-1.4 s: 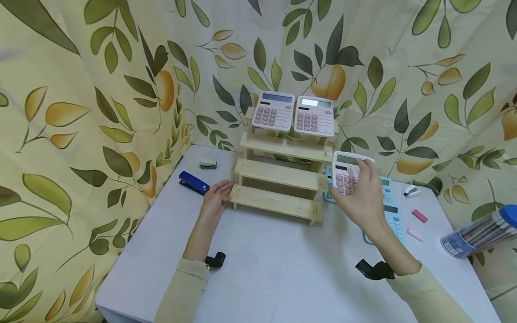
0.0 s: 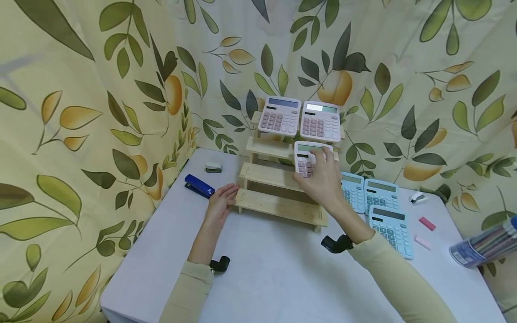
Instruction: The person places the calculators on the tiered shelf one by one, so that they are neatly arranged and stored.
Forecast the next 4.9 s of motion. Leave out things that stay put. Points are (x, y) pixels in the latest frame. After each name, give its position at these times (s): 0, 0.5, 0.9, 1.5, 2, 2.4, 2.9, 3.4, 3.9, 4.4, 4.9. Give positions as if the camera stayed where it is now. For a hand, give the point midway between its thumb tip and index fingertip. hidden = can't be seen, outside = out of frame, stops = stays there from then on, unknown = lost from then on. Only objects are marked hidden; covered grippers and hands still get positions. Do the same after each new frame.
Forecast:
pink calculator: (313, 161) (300, 157) (292, 154) (283, 151) (277, 149) (275, 148) stops
right hand: (311, 162) (297, 160) (288, 157) (278, 154) (273, 149) (268, 145) (267, 144) (271, 156) (291, 172) (323, 184) (342, 197)

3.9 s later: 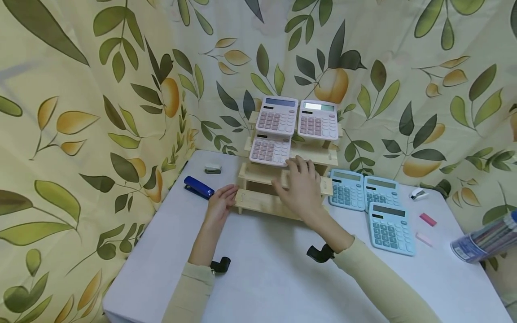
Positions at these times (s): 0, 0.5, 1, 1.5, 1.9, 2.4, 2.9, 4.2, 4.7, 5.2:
right hand: (289, 171) (321, 183) (341, 195) (359, 206) (369, 213) (381, 221) (388, 228) stops

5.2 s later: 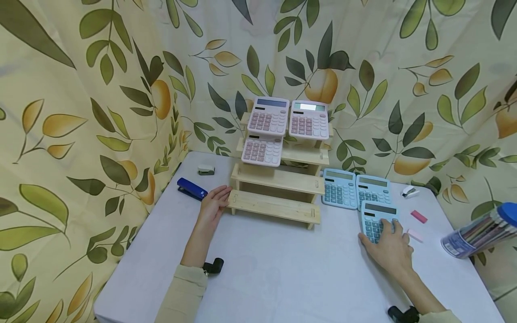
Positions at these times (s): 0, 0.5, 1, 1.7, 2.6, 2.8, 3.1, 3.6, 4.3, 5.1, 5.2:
light blue calculator: (381, 225) (381, 225) (381, 225) (383, 218) (376, 193) (370, 186) (356, 177) (336, 168) (311, 160) (304, 153) (303, 153)
right hand: (381, 229) (382, 229) (382, 228) (384, 223) (377, 200) (372, 192) (359, 184) (339, 174) (314, 165) (303, 153) (302, 153)

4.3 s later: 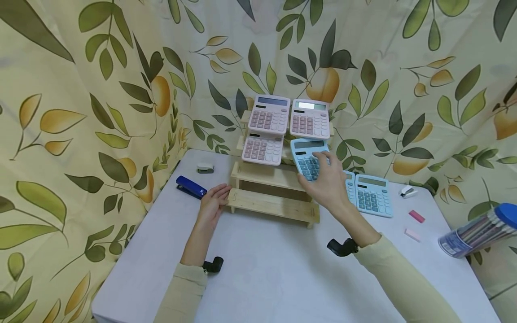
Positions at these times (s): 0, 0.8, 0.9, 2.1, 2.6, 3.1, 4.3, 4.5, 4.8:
light blue calculator: (312, 160) (305, 152) stops
right hand: (315, 165) (303, 153) (303, 153) (316, 162) (336, 169) (349, 174) (370, 184) (372, 185) (374, 188)

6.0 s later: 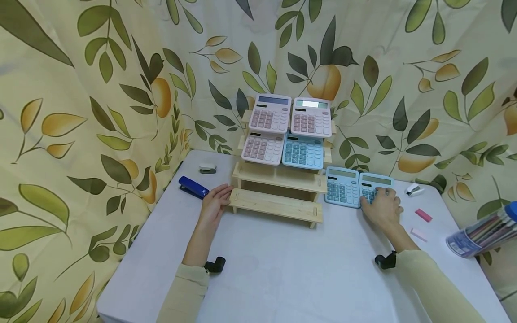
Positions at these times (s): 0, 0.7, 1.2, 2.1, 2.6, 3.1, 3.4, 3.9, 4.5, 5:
light blue calculator: (378, 194) (378, 193) (380, 194) (380, 194) (381, 193) (383, 189) (379, 188) (366, 189) (344, 192) (331, 195)
right hand: (381, 193) (381, 194) (386, 196) (384, 197) (386, 196) (387, 193) (385, 193) (373, 196) (354, 200) (340, 202)

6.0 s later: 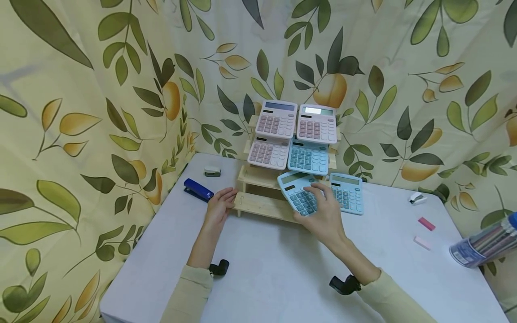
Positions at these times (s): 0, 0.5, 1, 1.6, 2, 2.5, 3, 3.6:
light blue calculator: (301, 194) (284, 186) (274, 180) (266, 178) stops
right hand: (308, 201) (289, 192) (278, 184) (263, 185) (260, 188) (265, 191) (282, 190) (309, 183)

